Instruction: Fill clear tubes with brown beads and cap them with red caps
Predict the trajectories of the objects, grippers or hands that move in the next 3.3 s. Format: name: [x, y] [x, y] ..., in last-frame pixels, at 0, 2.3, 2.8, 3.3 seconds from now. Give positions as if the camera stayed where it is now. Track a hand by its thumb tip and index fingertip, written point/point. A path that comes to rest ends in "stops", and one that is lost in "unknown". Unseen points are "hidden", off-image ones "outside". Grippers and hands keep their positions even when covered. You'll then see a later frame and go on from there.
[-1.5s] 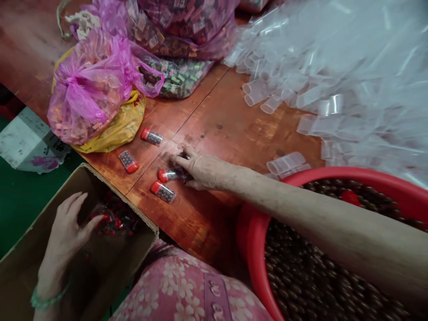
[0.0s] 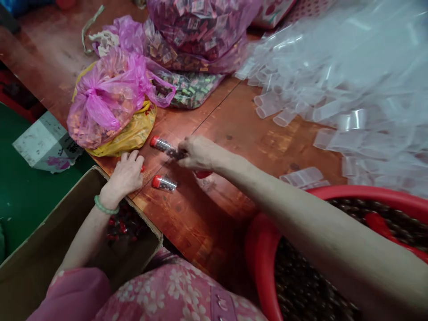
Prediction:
left hand: [139, 172]/[143, 165] [331, 173]/[356, 168] unknown
right hand: [180, 161]/[179, 159] outside outside outside

